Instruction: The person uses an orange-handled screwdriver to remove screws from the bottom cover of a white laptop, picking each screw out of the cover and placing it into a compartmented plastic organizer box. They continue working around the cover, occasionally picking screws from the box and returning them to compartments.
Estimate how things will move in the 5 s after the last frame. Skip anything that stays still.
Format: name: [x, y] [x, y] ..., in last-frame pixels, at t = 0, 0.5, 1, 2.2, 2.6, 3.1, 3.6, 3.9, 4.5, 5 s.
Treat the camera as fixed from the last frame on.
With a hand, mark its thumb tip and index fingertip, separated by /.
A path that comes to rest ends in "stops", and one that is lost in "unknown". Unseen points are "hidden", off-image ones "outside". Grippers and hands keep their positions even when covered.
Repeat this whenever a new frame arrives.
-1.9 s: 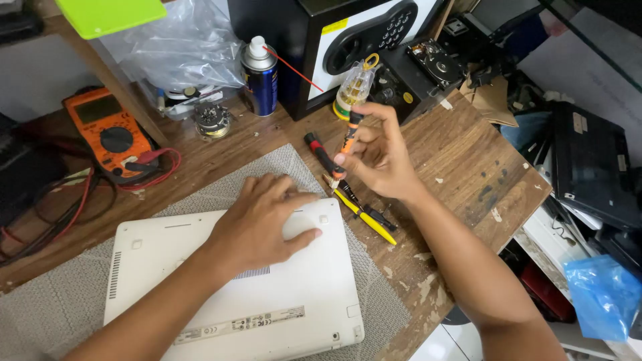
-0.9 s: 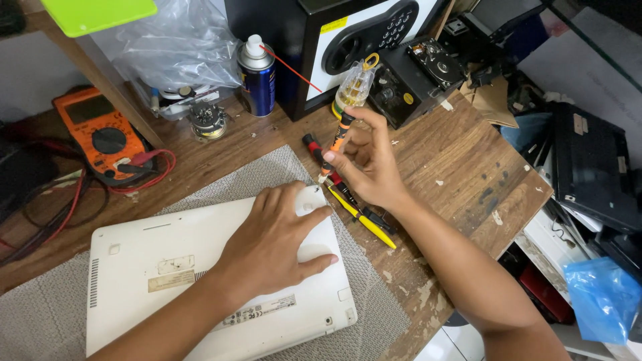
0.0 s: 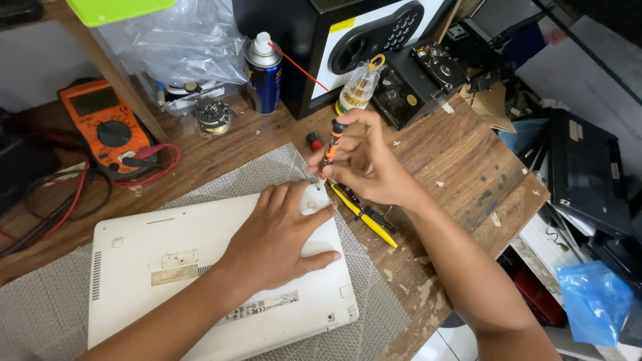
white laptop: [223, 271] [221, 272] [223, 272] [218, 281] [217, 280] [216, 284] stops
left hand: [337, 254]/[332, 206] [335, 255]/[331, 208] [336, 255]/[333, 207] [331, 255]/[329, 213] [332, 255]/[330, 213] [332, 254]/[327, 215] stops
right hand: [329, 170]/[338, 126] [314, 171]/[348, 125] [322, 170]/[331, 123] [319, 166]/[345, 112] [318, 171]/[346, 119] [318, 178]/[339, 122] [311, 179]/[345, 124] [317, 174]/[345, 114] [315, 176]/[338, 114] [315, 174]/[349, 115]

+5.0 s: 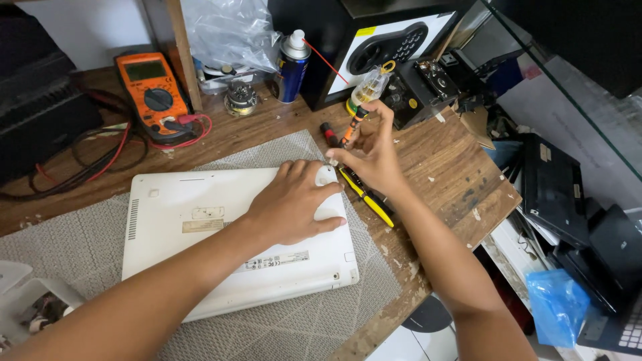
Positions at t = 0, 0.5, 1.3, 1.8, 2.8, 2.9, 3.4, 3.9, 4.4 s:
orange and black screwdriver: [347, 136] [345, 136] [340, 135] [369, 154] [57, 328] [61, 329] [72, 360] [94, 302] [128, 253]
white laptop: [241, 238] [241, 238] [240, 233] [266, 245] [256, 227] stops
left hand: [339, 221]/[336, 192] [341, 221]/[336, 193] [337, 221]/[336, 190] [241, 244]/[245, 221] [69, 329]/[82, 313] [69, 328]/[85, 310] [65, 328]/[68, 327] [30, 342]/[62, 332] outside/[75, 351]
right hand: [331, 153]/[366, 106] [329, 155]/[357, 102] [328, 154]/[352, 106] [355, 165]/[389, 130] [83, 350]/[33, 285] [84, 357]/[44, 302] outside/[50, 346] [94, 330]/[99, 250] [126, 276]/[150, 192]

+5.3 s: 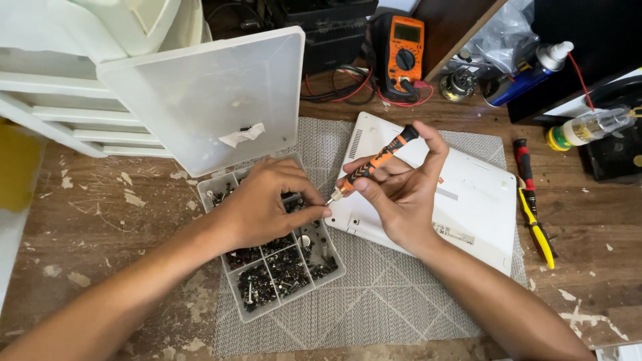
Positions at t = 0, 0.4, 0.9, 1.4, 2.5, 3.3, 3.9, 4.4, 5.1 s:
orange and black screwdriver: [374, 163] [369, 166] [382, 157] [418, 162] [473, 96] [383, 134] [369, 145] [365, 153] [367, 155]
white laptop: [424, 195] [424, 195] [424, 195] [424, 195] [422, 196] [435, 243] stops
small black screw: [326, 206] hidden hidden hidden [418, 143] [365, 181] [356, 183] stops
left hand: [324, 210]/[322, 209] [322, 212]/[323, 211] [331, 205]/[329, 204] [363, 189]/[359, 192] [376, 147]/[397, 109] [341, 182]/[343, 173] [343, 200]/[348, 170] [343, 202]/[347, 170] [343, 199]/[344, 173]
right hand: [358, 182]/[418, 126] [352, 188]/[409, 129] [358, 174]/[423, 123] [380, 185]/[471, 136] [446, 111]/[521, 66] [370, 154]/[405, 85] [356, 165]/[378, 106] [364, 173]/[370, 116] [357, 183]/[375, 128]

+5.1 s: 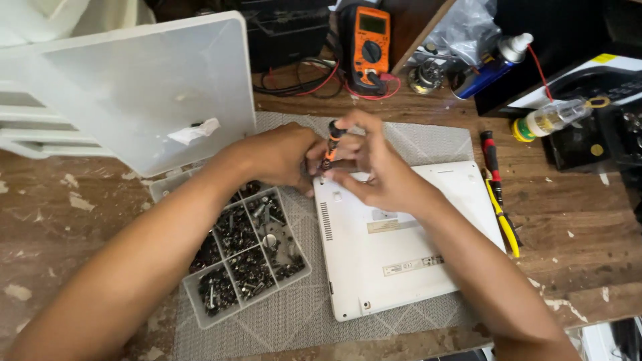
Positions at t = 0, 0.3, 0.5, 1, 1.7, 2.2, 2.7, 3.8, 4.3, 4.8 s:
orange and black screwdriver: [330, 150] [332, 151] [338, 147] [340, 151] [364, 134] [378, 133] [360, 164] [282, 228] [278, 239] [277, 244]
small black screw: [322, 183] [319, 184] [319, 182] [320, 184] [330, 178] [333, 174] hidden hidden hidden hidden
left hand: [310, 196]/[312, 169] [310, 195]/[315, 169] [312, 196]/[316, 170] [314, 197]/[317, 171] [311, 196]/[327, 169] [332, 182]/[332, 180] [268, 221]/[264, 216] [239, 282]/[220, 283] [244, 283]/[229, 281] [240, 276]/[223, 276]
right hand: [322, 180]/[336, 122] [314, 178]/[338, 116] [322, 171]/[356, 118] [327, 172]/[362, 125] [352, 155]/[396, 101] [364, 150]/[428, 99] [347, 170]/[389, 128] [286, 234]/[298, 204] [283, 244]/[295, 223] [285, 248]/[296, 231]

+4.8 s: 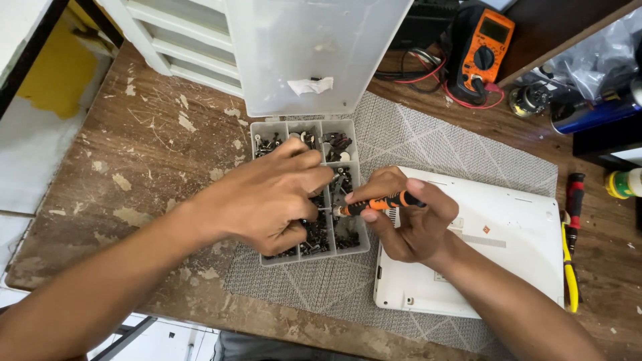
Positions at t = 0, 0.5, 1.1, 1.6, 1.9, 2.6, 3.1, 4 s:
orange and black screwdriver: [374, 204] [376, 205] [358, 211] [373, 206] [376, 205] [381, 199] [379, 198] [343, 217]
left hand: [305, 230]/[289, 225] [297, 226]/[284, 227] [296, 225]/[281, 228] [304, 238]/[290, 232] [303, 232]/[284, 235] [303, 235]/[290, 235] [301, 251]/[278, 252] [297, 185]/[297, 199]
right hand: [373, 212]/[406, 194] [376, 211]/[412, 196] [355, 218]/[388, 199] [371, 212]/[408, 197] [373, 212]/[406, 194] [377, 207]/[414, 183] [376, 204]/[414, 179] [343, 228]/[359, 194]

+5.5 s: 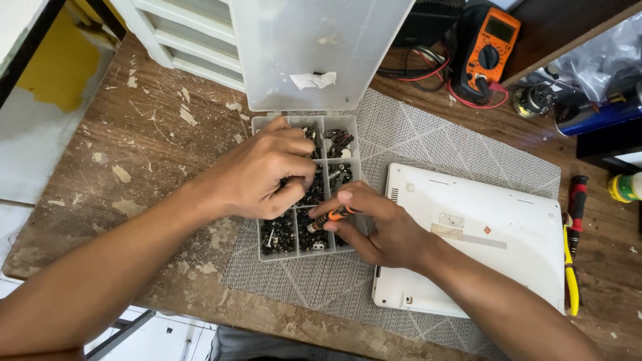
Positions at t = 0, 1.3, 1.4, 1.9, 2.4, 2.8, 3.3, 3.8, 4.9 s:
orange and black screwdriver: [332, 216] [394, 150] [394, 151] [397, 150] [397, 150] [399, 150] [395, 155] [406, 149] [407, 149]
small black screw: hidden [330, 196] [332, 195] [333, 194] [333, 194] [337, 190] hidden hidden [342, 178]
left hand: [298, 180]/[295, 192] [307, 204]/[330, 175] [311, 202]/[331, 175] [332, 210]/[332, 180] [332, 215]/[331, 179] [330, 196]/[325, 178] [333, 203]/[329, 193] [327, 195]/[326, 193] [340, 182]/[337, 148]
right hand: [331, 226]/[340, 196] [397, 150]/[426, 108] [398, 150]/[427, 108] [399, 151]/[430, 109] [399, 153]/[433, 110] [398, 151]/[434, 111] [390, 161]/[428, 120] [401, 156]/[442, 117] [401, 156]/[446, 119]

